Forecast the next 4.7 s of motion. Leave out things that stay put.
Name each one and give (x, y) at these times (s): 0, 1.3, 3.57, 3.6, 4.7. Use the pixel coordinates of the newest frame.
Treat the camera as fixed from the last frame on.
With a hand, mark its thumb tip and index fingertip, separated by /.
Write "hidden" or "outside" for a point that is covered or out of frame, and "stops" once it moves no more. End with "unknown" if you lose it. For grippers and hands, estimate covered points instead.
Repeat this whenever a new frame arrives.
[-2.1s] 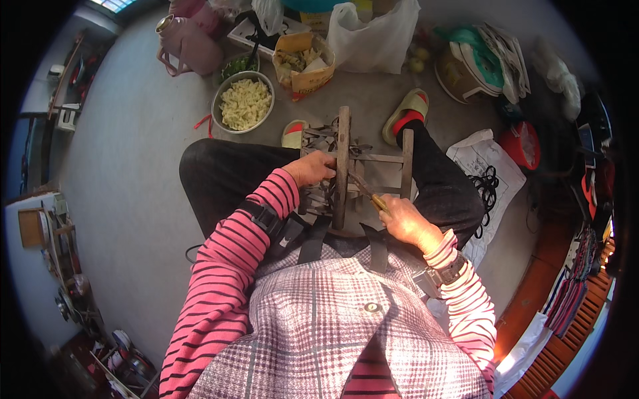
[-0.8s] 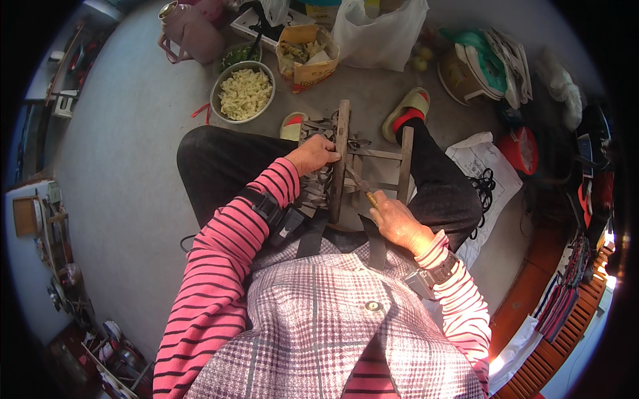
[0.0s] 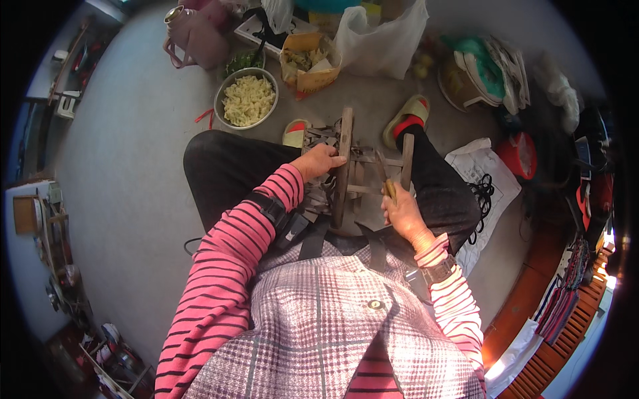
yellow-handled pliers: (387, 183) (372, 182) (376, 185) (376, 185) (382, 179)
left hand: (345, 157)/(343, 163) (356, 174)/(345, 166) (352, 171)/(336, 160) (353, 172)/(337, 162) (362, 160)/(348, 152)
right hand: (383, 198)/(382, 192) (376, 198)/(378, 189) (374, 206)/(374, 206) (373, 206)/(372, 206) (375, 200)/(376, 199)

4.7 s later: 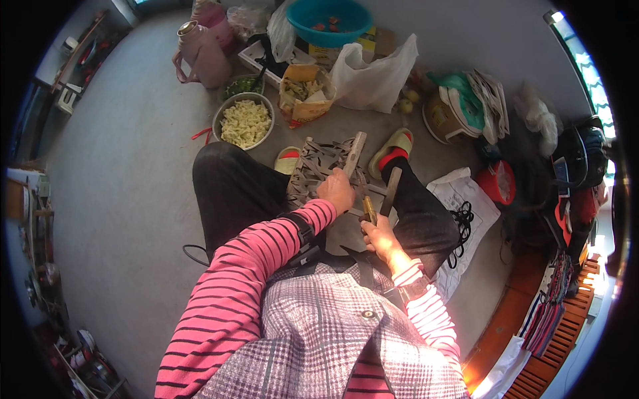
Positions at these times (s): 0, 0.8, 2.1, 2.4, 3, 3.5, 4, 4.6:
yellow-handled pliers: (367, 204) (378, 213) (390, 247) (395, 239) (437, 270) (402, 179) (382, 114) (328, 91)
long knotted brown strap piece: hidden (366, 192) (364, 189) (365, 183) (411, 204) (360, 122) (326, 64) (301, 83)
left hand: (350, 187)/(337, 180) (350, 193)/(342, 187) (328, 185)/(317, 181) (331, 184)/(320, 179) (329, 182)/(321, 179) (334, 180)/(322, 177) stops
right hand: (361, 224)/(362, 223) (374, 235)/(379, 231) (385, 279)/(383, 274) (390, 271)/(388, 265) (429, 299)/(428, 295) (398, 214)/(396, 206) (385, 144)/(383, 142) (337, 104)/(344, 102)

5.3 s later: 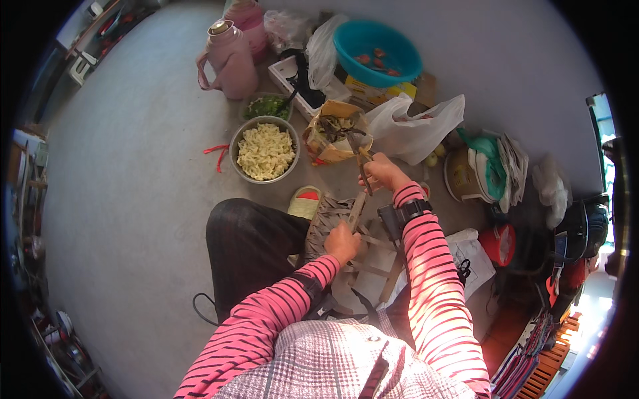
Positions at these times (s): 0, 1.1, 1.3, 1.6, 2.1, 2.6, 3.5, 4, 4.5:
yellow-handled pliers: (361, 157) (378, 237) (378, 237) (384, 247) (416, 276) (380, 155) (381, 228) (374, 232) (374, 234)
short brown strap piece: hidden hidden (366, 223) (373, 230) (391, 210) (358, 125) (349, 130) hidden hidden
right hand: (365, 170)/(362, 168) (384, 255)/(385, 244) (383, 255)/(389, 244) (388, 271)/(396, 261) (417, 300)/(422, 289) (384, 175)/(386, 175) (385, 246)/(386, 236) (378, 254)/(379, 235) (376, 253)/(377, 235)

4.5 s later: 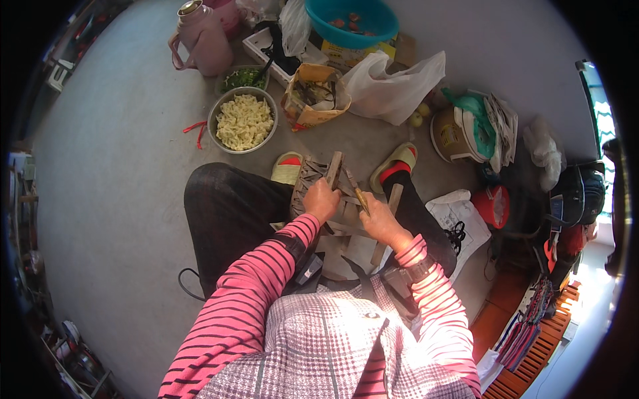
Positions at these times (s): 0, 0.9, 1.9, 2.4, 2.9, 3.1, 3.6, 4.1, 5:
wooden folding stool with woven straps: (336, 202) (336, 202) (336, 203) (337, 203) (336, 202) (337, 203) (334, 207) (322, 202) (328, 201)
yellow-handled pliers: (359, 194) (359, 196) (360, 190) (359, 190) (360, 191) (351, 198) (463, 195) (414, 260) (392, 240)
left hand: (337, 192)/(326, 187) (338, 191)/(326, 187) (339, 191)/(326, 187) (340, 191)/(327, 188) (336, 191)/(327, 188) (338, 190)/(326, 187) (340, 183)/(329, 196) (330, 174)/(321, 181) (331, 175)/(323, 178)
right hand: (363, 213)/(363, 195) (359, 215)/(360, 205) (369, 212)/(372, 201) (367, 213)/(369, 198) (368, 209)/(366, 198) (359, 211)/(355, 192) (453, 211)/(456, 208) (408, 269)/(412, 270) (382, 249)/(393, 246)

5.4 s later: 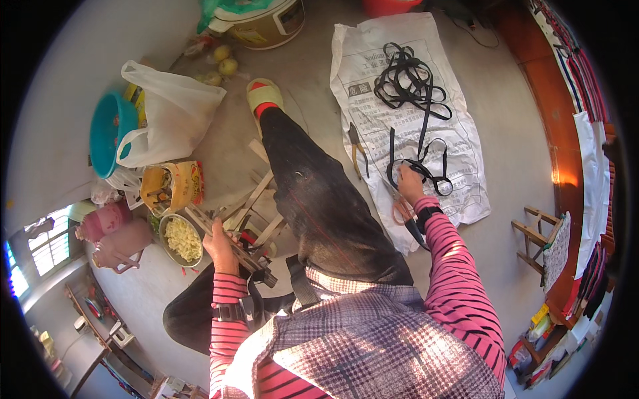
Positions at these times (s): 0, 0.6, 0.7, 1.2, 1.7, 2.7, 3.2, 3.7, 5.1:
wooden folding stool with woven straps: (240, 227) (247, 228) (247, 225) (243, 219) (249, 222) (251, 214) (238, 205) (240, 208) (255, 206)
orange-handled scissors: (396, 201) (389, 187) (387, 183) (374, 159) (234, 269) (249, 286) (251, 261) (251, 261) (262, 255)
left hand: (217, 218)/(221, 225) (221, 216)/(225, 225) (222, 213)/(225, 221) (214, 207)/(232, 212) (223, 212)/(238, 219) (235, 203)/(238, 210) (218, 203)/(226, 208) (225, 214)/(236, 209) (243, 217)/(255, 212)
right hand: (396, 176)/(397, 166) (388, 206)/(393, 206) (386, 205)/(393, 203) (378, 150)/(391, 146) (259, 249)/(280, 243) (270, 263)/(298, 265) (276, 244)/(297, 238) (285, 250)/(293, 238) (290, 249)/(301, 231)

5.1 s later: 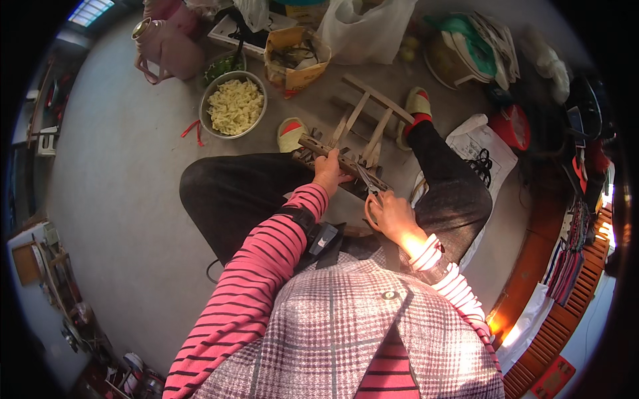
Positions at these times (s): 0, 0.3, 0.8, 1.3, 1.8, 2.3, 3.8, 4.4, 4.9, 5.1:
wooden folding stool with woven straps: (349, 150) (349, 150) (349, 149) (355, 140) (359, 133) (358, 132) (347, 148) (346, 139) stops
orange-handled scissors: (372, 191) (371, 194) (368, 193) (373, 189) (377, 177) (376, 170) (374, 115) (417, 102) (436, 105) (442, 101)
left hand: (335, 147)/(338, 153) (332, 148)/(336, 154) (331, 149)/(334, 155) (337, 139)/(342, 146) (341, 127)/(345, 139) (340, 129)/(345, 141) (334, 155)/(332, 161) (353, 122)/(346, 122) (349, 52)/(350, 48) (348, 69)/(350, 67)
right hand: (372, 205)/(385, 201) (372, 213)/(381, 204) (366, 212)/(376, 209) (372, 204)/(383, 200) (375, 189)/(383, 198) (375, 182)/(382, 191) (375, 128)/(385, 131) (419, 119)/(427, 121) (438, 126)/(443, 117) (443, 119)/(449, 110)

